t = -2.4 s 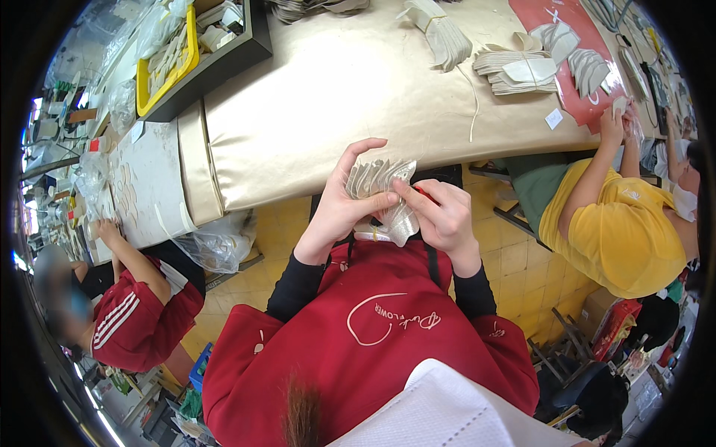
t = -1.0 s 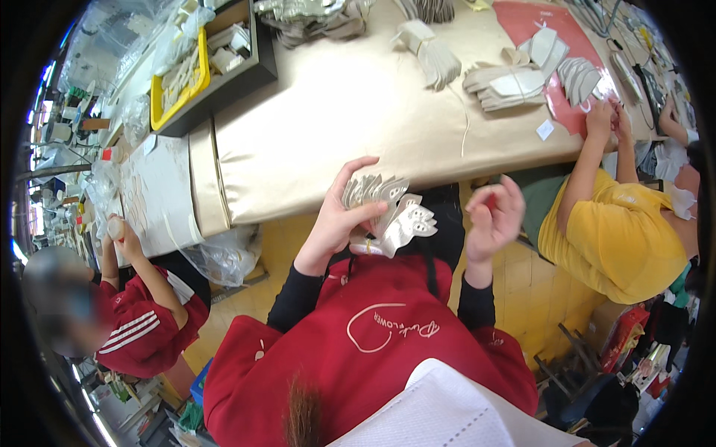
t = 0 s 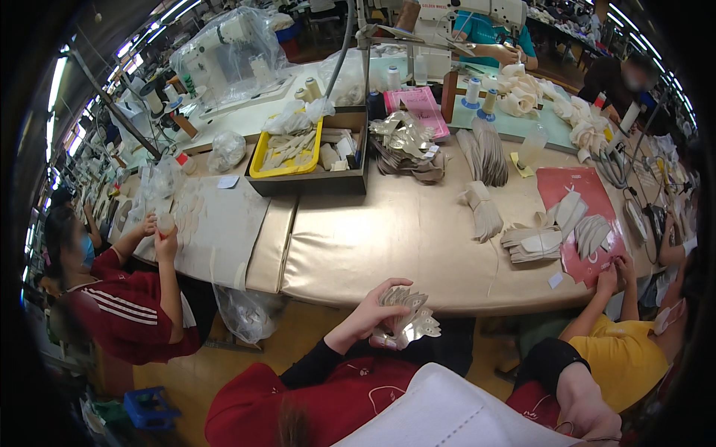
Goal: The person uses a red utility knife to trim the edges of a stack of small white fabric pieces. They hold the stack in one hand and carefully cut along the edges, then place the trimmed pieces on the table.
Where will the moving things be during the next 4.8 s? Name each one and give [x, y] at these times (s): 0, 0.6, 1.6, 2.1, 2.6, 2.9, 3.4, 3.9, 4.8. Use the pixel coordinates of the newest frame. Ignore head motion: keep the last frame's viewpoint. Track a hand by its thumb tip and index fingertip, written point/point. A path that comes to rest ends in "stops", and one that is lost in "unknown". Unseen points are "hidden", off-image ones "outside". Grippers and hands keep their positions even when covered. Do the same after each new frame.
banded stack of pale fabric pieces: [405, 316] [415, 312] stops
red-handled thread snips: hidden hidden [463, 316] [461, 315] [483, 296] [436, 301] [432, 310] [447, 314] hidden
left hand: [408, 311]/[410, 285] [418, 303]/[423, 281] [431, 308]/[432, 278] [430, 313]/[430, 284] [423, 302]/[421, 277] [426, 306]/[426, 283] [425, 309]/[426, 283] stops
right hand: [578, 380]/[585, 380] [577, 341]/[586, 337] [444, 309]/[452, 300] [443, 307]/[449, 309] [473, 296]/[479, 281] [438, 308]/[439, 289] [435, 315]/[432, 299] [435, 319]/[430, 301] [454, 309]/[453, 299]

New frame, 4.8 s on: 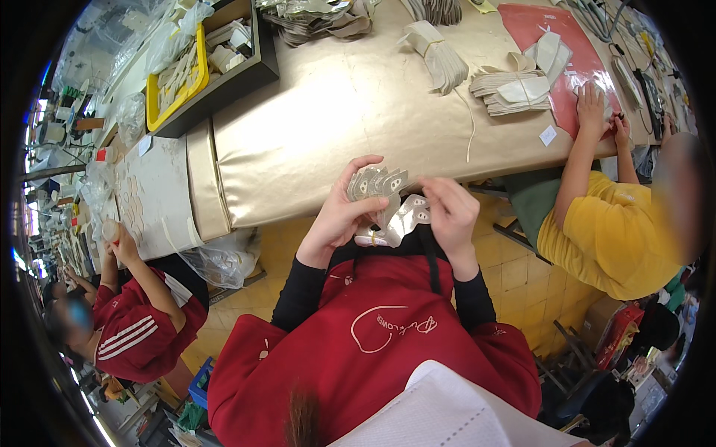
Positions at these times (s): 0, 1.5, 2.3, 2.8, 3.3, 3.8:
red-handled thread snips: hidden [403, 201] [413, 199] [418, 199] [442, 192] [463, 187]
right hand: [429, 189]/[423, 178] [409, 207]/[401, 184] [409, 207]/[391, 190] [406, 204]/[393, 187] [408, 204]/[393, 190] [447, 178]/[453, 158]

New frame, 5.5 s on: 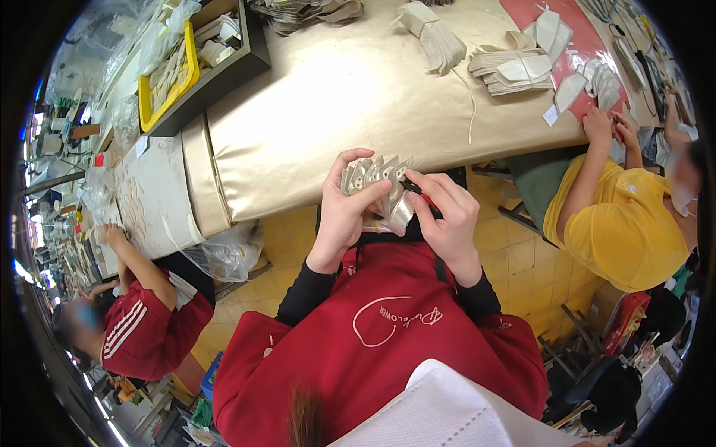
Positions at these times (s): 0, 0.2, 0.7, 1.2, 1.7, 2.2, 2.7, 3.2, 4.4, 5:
banded stack of pale fabric pieces: [380, 193] [382, 189] [382, 189] [384, 190] [383, 189] [385, 190] [373, 181] [366, 176] [385, 189] [392, 191]
red-handled thread snips: [422, 196] [419, 184] [413, 183] [411, 184] [429, 188] [440, 182] [451, 176] [463, 186] [433, 195] [455, 184]
left hand: [387, 182]/[370, 151] [387, 179]/[370, 149] [388, 181]/[372, 149] [389, 182]/[373, 150] [387, 180]/[372, 148] [387, 181]/[373, 149] [370, 171]/[352, 143] [360, 172]/[334, 146] [398, 193]/[389, 150] [388, 189]/[388, 156]
right hand: [412, 194]/[411, 174] [410, 188]/[410, 166] [413, 190]/[409, 169] [413, 193]/[405, 171] [419, 194]/[401, 176] [426, 185]/[422, 165] [437, 178]/[438, 155] [435, 179]/[433, 179] [404, 184]/[412, 165] [428, 178]/[433, 179]

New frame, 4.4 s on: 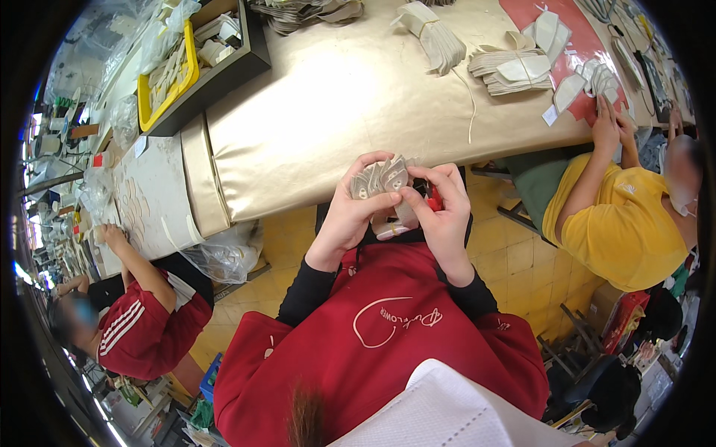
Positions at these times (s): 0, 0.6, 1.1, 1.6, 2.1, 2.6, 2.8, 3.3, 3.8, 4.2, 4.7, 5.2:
red-handled thread snips: [434, 199] [456, 187] [441, 196] [459, 194] [456, 192] [457, 191] [451, 189] [453, 191] [456, 190] [466, 191] [455, 186] [461, 184]
left hand: [399, 198]/[389, 154] [389, 193]/[389, 160] [396, 191]/[388, 162] [393, 188]/[385, 159] [397, 194]/[390, 164] [392, 188]/[386, 161] [397, 193]/[391, 165] [397, 193]/[390, 165] [399, 192]/[389, 164] [393, 188]/[383, 160] [404, 203]/[395, 157] [393, 182]/[374, 140]
right hand: [405, 188]/[413, 169] [430, 182]/[434, 183] [409, 194]/[415, 174] [428, 192]/[435, 184] [420, 189]/[428, 185] [425, 191]/[429, 175] [417, 187]/[420, 181] [419, 182]/[422, 186] [415, 189]/[425, 181] [432, 182]/[438, 175] [423, 180]/[421, 172] [442, 168]/[438, 165]

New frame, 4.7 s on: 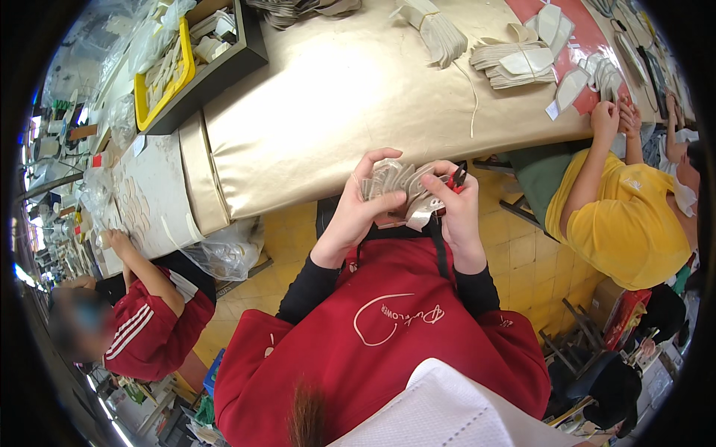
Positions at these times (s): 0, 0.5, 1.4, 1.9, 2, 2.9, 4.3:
banded stack of pale fabric pieces: [399, 191] [395, 183] [386, 187] [386, 196] stops
red-handled thread snips: [456, 181] [463, 179] [455, 180] [438, 177] [440, 177] [450, 181] [425, 189]
left hand: [405, 199]/[395, 152] [394, 178]/[374, 135] [385, 176]/[361, 132] [392, 189]/[375, 139] [388, 188]/[372, 138] stops
right hand: [424, 176]/[422, 167] [443, 162]/[439, 160] [422, 171]/[428, 172] [410, 171]/[413, 173] [412, 171]/[415, 174] [427, 175]/[426, 151] [415, 194]/[393, 180]

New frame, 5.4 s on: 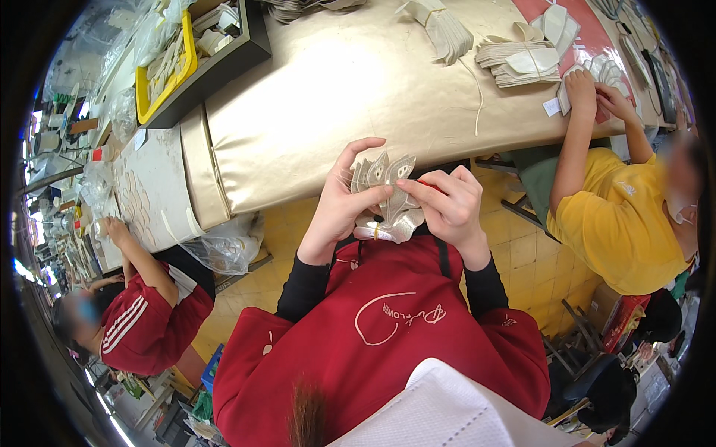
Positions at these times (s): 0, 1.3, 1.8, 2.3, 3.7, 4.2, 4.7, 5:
banded stack of pale fabric pieces: [385, 196] [387, 193] [393, 185] [384, 191] [389, 191] [400, 186] [400, 167] [396, 162]
red-handled thread snips: [425, 184] [450, 181] hidden hidden hidden [472, 170] [479, 154] [426, 155]
left hand: [389, 191]/[380, 140] [393, 186]/[377, 140] [394, 187]/[383, 139] [395, 187]/[381, 142] [395, 188]/[381, 142] [401, 197]/[388, 129] [401, 155]/[381, 115] [404, 158]/[397, 123]
right hand: [420, 195]/[401, 180] [423, 175]/[432, 161] [397, 216]/[388, 189] [411, 194]/[404, 172] [429, 183]/[428, 163] [441, 168]/[441, 155] [465, 146]/[474, 123] [416, 164]/[407, 138]

